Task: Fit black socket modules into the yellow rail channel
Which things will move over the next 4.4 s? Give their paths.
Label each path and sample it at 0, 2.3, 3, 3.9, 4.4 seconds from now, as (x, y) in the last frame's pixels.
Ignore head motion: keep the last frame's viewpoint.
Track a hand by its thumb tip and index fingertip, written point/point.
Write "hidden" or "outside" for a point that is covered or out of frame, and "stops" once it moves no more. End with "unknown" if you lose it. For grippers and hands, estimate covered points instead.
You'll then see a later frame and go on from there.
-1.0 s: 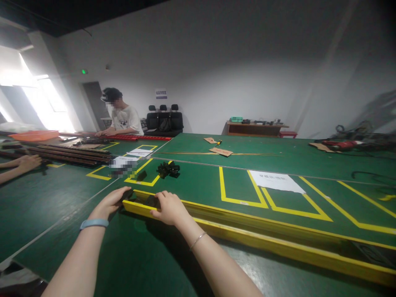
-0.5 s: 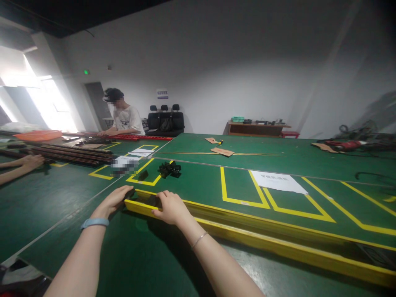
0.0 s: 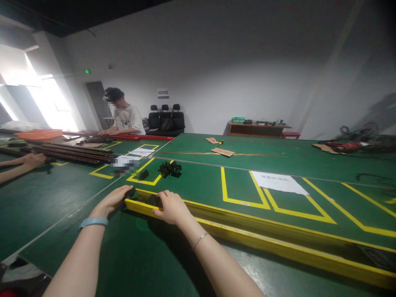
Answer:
left hand: (136, 187)/(135, 189) (145, 186)/(141, 191) (134, 180)/(135, 186) (151, 178)/(150, 173) (151, 175)/(151, 172)
right hand: (153, 211)/(158, 196) (153, 211)/(156, 191) (152, 211)/(151, 198) stops

